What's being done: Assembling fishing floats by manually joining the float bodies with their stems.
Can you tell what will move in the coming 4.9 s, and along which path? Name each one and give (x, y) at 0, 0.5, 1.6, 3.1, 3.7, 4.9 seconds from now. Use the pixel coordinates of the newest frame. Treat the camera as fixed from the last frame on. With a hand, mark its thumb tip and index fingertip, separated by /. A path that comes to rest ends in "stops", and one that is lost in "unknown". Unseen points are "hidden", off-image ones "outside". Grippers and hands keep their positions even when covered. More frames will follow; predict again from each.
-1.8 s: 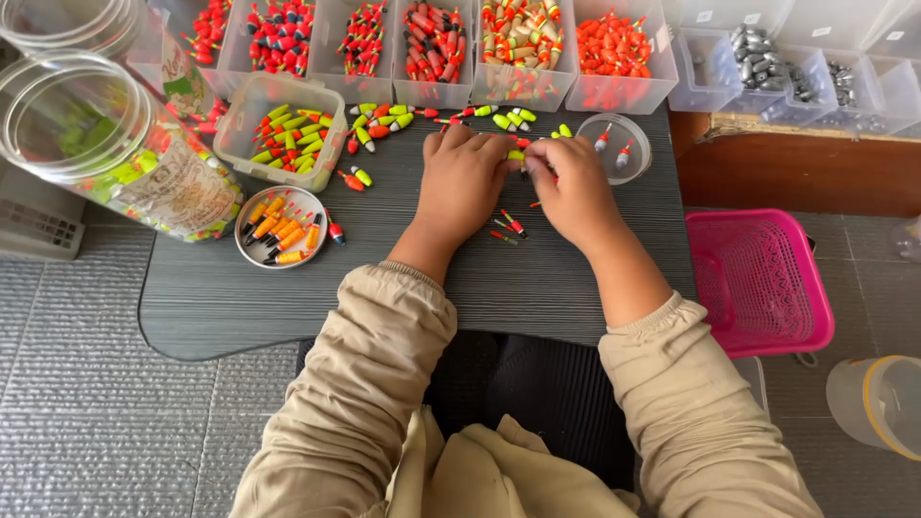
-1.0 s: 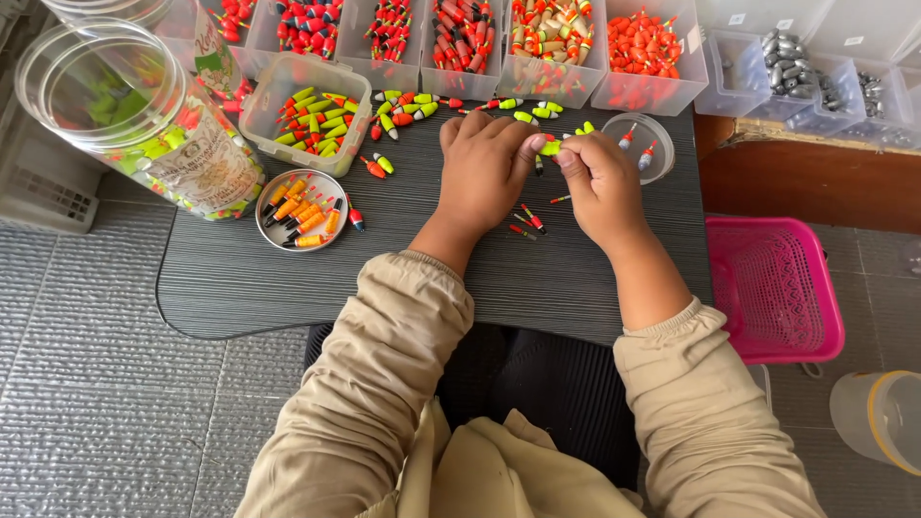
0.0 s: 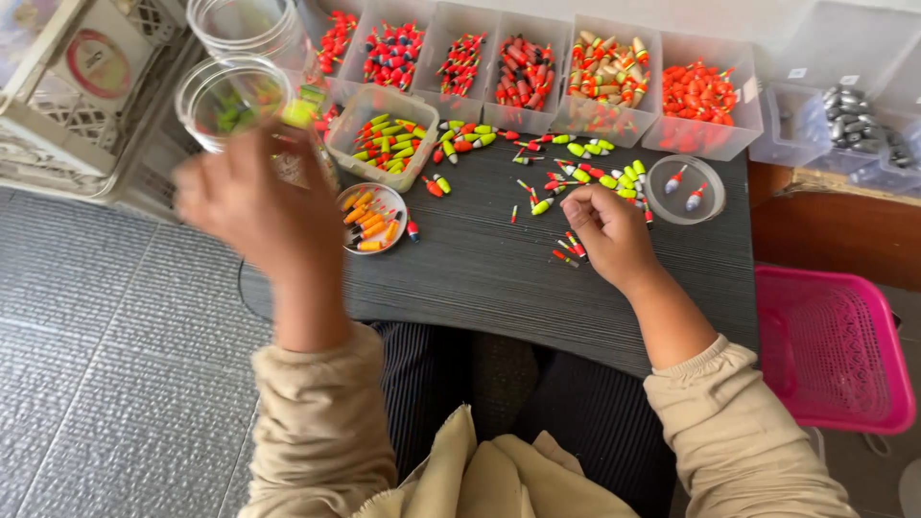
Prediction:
red and navy float: (413, 229) (399, 234) (535, 231) hidden hidden hidden
left hand: (291, 131)/(284, 122) (400, 234)/(411, 240) (540, 237)/(534, 231) (461, 149)/(457, 154) (541, 162)/(542, 156) (544, 229)/(535, 230)
right hand: (568, 209)/(566, 210) (581, 192)/(575, 198) (553, 221)/(550, 241) (601, 192)/(613, 190) (646, 215)/(653, 208) (547, 228)/(555, 218)

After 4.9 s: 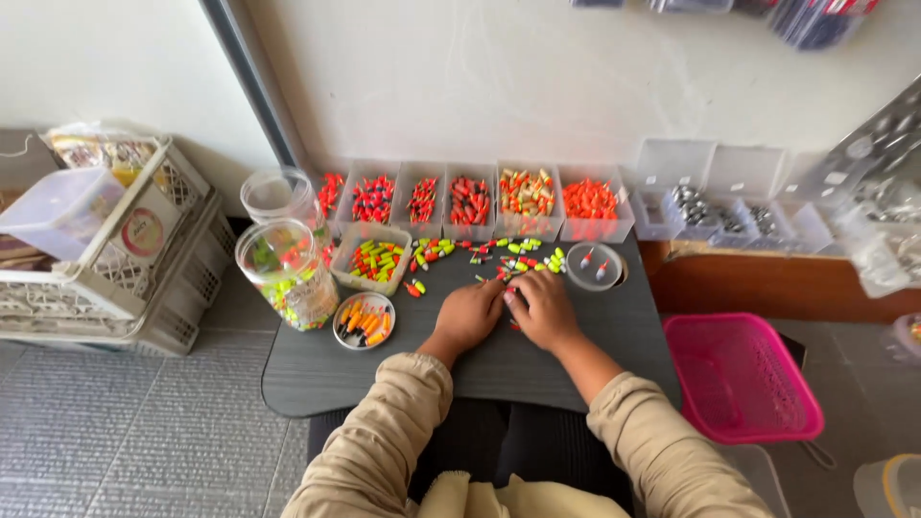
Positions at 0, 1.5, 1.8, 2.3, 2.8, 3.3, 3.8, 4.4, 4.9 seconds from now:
small red and black float: hidden (449, 254) (447, 264) (470, 275) (472, 269) (475, 266) hidden hidden hidden
left hand: (503, 296)/(498, 298) (440, 276)/(435, 266) (439, 268)/(432, 260) (460, 265)/(463, 282) (467, 267)/(469, 285) (464, 259)/(469, 278) (379, 162)/(375, 167) (445, 256)/(440, 247) (457, 257)/(451, 251)
right hand: (504, 294)/(510, 287) (455, 261)/(459, 259) (456, 270)/(463, 267) (471, 280)/(474, 276) (473, 266)/(475, 267) (480, 265)/(476, 260) (488, 261)/(484, 250) (498, 257)/(500, 246) (492, 266)/(495, 258)

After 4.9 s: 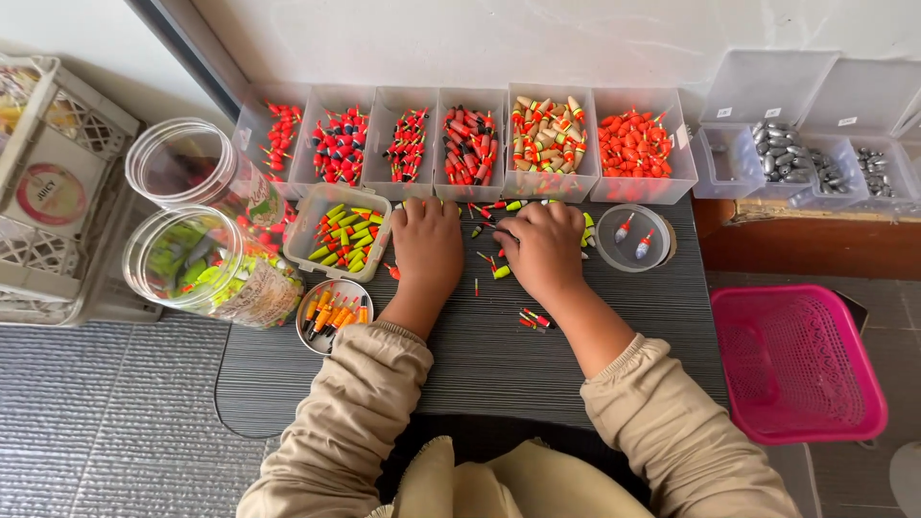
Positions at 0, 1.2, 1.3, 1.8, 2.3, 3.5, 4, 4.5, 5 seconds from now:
yellow and white float: hidden (478, 220) (479, 221) (484, 227) (493, 230) (481, 225) (486, 223) (485, 224) (431, 223)
left hand: (453, 221)/(445, 215) (477, 231)/(474, 213) (477, 232)/(474, 213) (480, 238)/(482, 218) (488, 239)/(491, 223) (482, 231)/(472, 216) (477, 227)/(477, 217) (480, 229)/(478, 215) (430, 229)/(431, 234)
right hand: (499, 235)/(503, 225) (504, 236)/(504, 227) (504, 237)/(505, 229) (501, 212)/(492, 198) (504, 214)/(501, 208) (499, 221)/(497, 224) (502, 215)/(500, 219) (501, 217)/(500, 220) (509, 202)/(487, 192)

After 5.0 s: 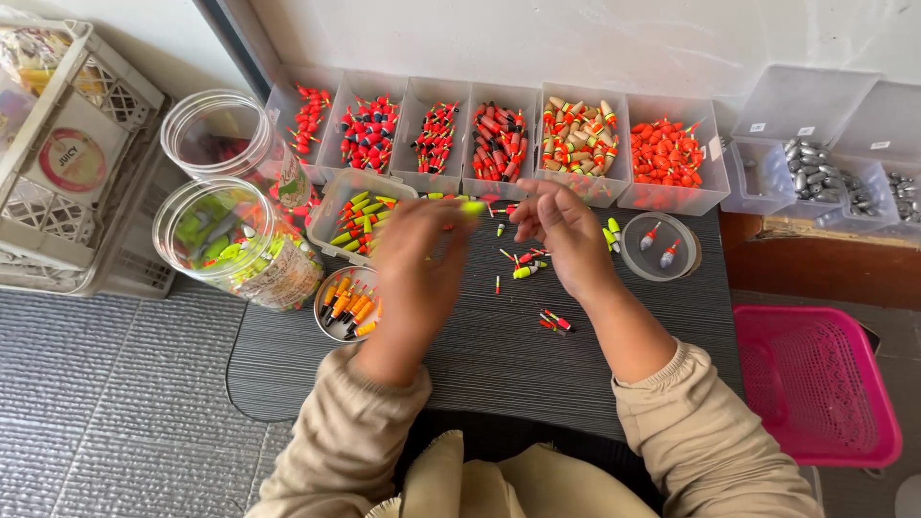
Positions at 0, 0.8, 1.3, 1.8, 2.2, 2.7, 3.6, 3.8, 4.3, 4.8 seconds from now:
left hand: (468, 215)/(471, 220) (497, 264)/(486, 245) (506, 184)/(513, 204) (494, 189)/(503, 224) (494, 192)/(507, 227) (500, 195)/(517, 230) (535, 279)/(529, 260) (553, 262)/(553, 238) (563, 236)/(557, 241) (563, 237)/(559, 258)
right hand: (545, 194)/(520, 183) (437, 259)/(447, 264) (507, 201)/(517, 192) (514, 194)/(516, 197) (510, 199)/(512, 200) (517, 204)/(520, 207) (619, 248)/(612, 239) (606, 269)/(605, 249) (574, 233)/(566, 232) (583, 233)/(572, 236)

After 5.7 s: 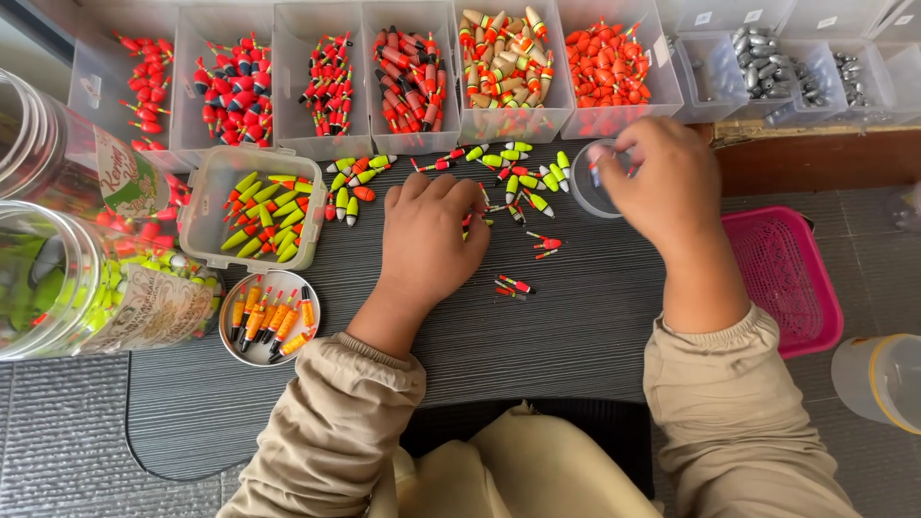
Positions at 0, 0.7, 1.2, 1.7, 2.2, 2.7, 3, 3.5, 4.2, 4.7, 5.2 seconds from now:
small red float with thin stem: hidden hidden hidden hidden (543, 248) (525, 221) (504, 212) (501, 212) (508, 210) hidden hidden
slim red and black float: (520, 286) (520, 286) (520, 286) (520, 286) (520, 286) (520, 286) (520, 286) (520, 286) (520, 286) (520, 286) (519, 253)
left hand: (472, 219)/(476, 213) (498, 211)/(492, 212) (499, 207)/(493, 212) (495, 214)/(492, 221) outside (503, 235)/(505, 231) (499, 218)/(498, 222) (492, 212)/(492, 219) (491, 209)/(495, 219) (135, 30)/(120, 31) (489, 241)/(499, 225)
right hand: (601, 156)/(623, 151) (529, 210)/(526, 205) (526, 204)/(526, 220) (528, 213)/(531, 227) (550, 264)/(550, 245) (523, 230)/(512, 208) (511, 216)/(511, 206) (510, 203)/(505, 212) (512, 211)/(505, 213) (501, 264)/(510, 254) (517, 264)/(526, 259)

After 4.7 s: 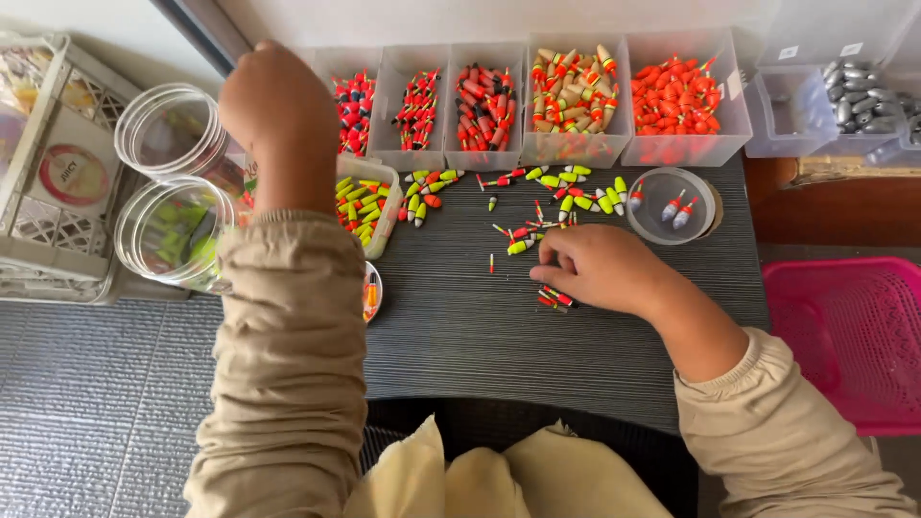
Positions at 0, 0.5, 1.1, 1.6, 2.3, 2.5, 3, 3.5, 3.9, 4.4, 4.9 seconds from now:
slim red and black float: (561, 298) (562, 267) (562, 227) (553, 222) hidden hidden hidden hidden hidden hidden hidden
slim red float with stem: hidden hidden (499, 183) (499, 183) (499, 183) (499, 183) (499, 183) (491, 193) (491, 187) (493, 197) (492, 154)
left hand: (286, 85)/(277, 86) (529, 253)/(542, 241) (541, 230)/(551, 244) (538, 221)/(548, 235) (417, 127)/(415, 140) (397, 120)/(385, 134) (436, 208)/(438, 195) (477, 213)/(475, 201) (480, 198)/(480, 200) (477, 196)/(484, 203) (468, 194)/(425, 165)
right hand: (543, 277)/(553, 269) (560, 280)/(570, 276) (556, 232)/(559, 219) (562, 216)/(559, 221) (581, 202)/(583, 192) (573, 214)/(577, 193) (516, 203)/(508, 189) (499, 199)/(493, 187) (492, 189)/(497, 193) (492, 191)/(498, 197) (501, 141)/(511, 162)

